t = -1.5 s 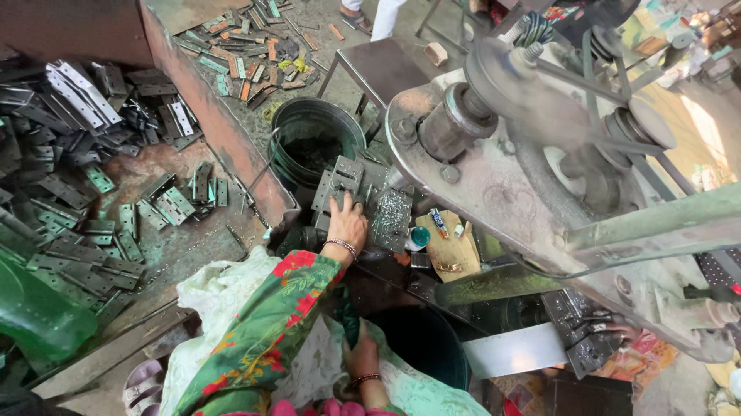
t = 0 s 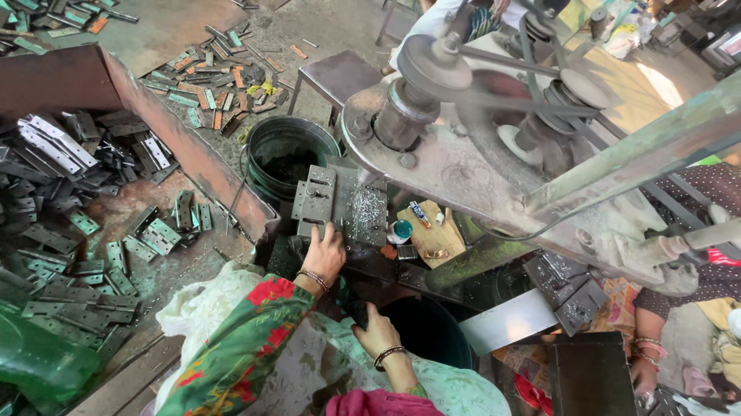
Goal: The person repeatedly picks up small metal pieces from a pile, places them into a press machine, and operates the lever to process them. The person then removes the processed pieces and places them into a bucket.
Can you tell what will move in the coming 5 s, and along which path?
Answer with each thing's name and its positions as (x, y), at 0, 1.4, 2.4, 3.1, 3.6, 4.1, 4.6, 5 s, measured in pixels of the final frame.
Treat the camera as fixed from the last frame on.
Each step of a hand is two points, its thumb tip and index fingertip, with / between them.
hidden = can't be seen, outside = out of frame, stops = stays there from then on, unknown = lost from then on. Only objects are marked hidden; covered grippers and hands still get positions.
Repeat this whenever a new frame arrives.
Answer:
green-wrapped press lever: (352, 307) hidden (339, 304) (330, 317) (334, 320) (337, 310) (337, 318) (348, 311)
small metal hinge piece: (333, 226) (321, 234) (316, 226) (326, 209) (330, 211) (332, 205) (334, 198) (307, 195)
left hand: (337, 259)/(337, 248) (313, 241)/(318, 226) (312, 243)/(313, 237) (326, 229)/(322, 226) (325, 226)/(324, 222) (332, 226)/(325, 225) (336, 222)/(331, 216) (308, 217)/(305, 202)
right hand: (355, 327)/(368, 303) (324, 269)/(324, 263) (336, 321)/(351, 290) (330, 345)/(347, 316) (338, 348)/(351, 321) (339, 336)/(354, 310) (336, 343)/(351, 319) (348, 334)/(361, 310)

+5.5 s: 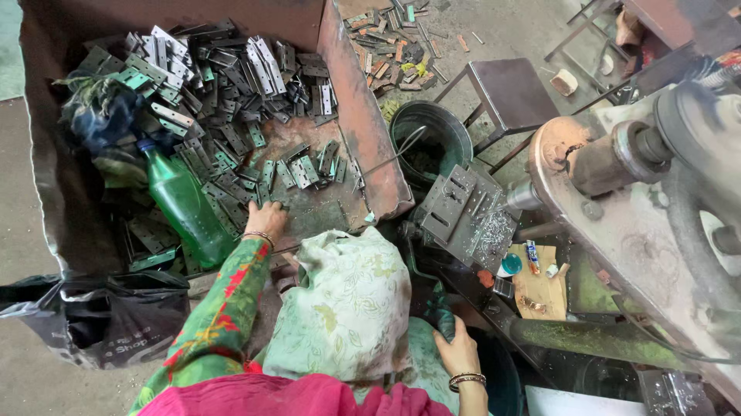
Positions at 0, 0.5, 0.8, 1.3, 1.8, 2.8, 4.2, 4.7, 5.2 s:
green-wrapped press lever: (439, 314) (439, 315) (439, 315) (442, 318) (439, 316) (436, 314) (419, 318) (416, 321) (428, 317)
small metal hinge piece: hidden hidden hidden (278, 211) (390, 174) (458, 221) (465, 213) stops
left hand: (277, 223)/(281, 218) (274, 221)/(281, 218) (269, 226)/(276, 222) (261, 223)/(279, 216) (371, 199)/(386, 180) (457, 249)/(449, 241) (460, 236)/(455, 229) (462, 225)/(460, 217) (458, 234)/(455, 227)
right hand: (435, 333)/(452, 316) (436, 338)/(452, 322) (436, 337)/(452, 320) (438, 342)/(455, 324) (431, 337)/(451, 319) (428, 335)/(452, 318) (412, 338)/(436, 322) (407, 342)/(430, 326) (421, 344)/(443, 326)

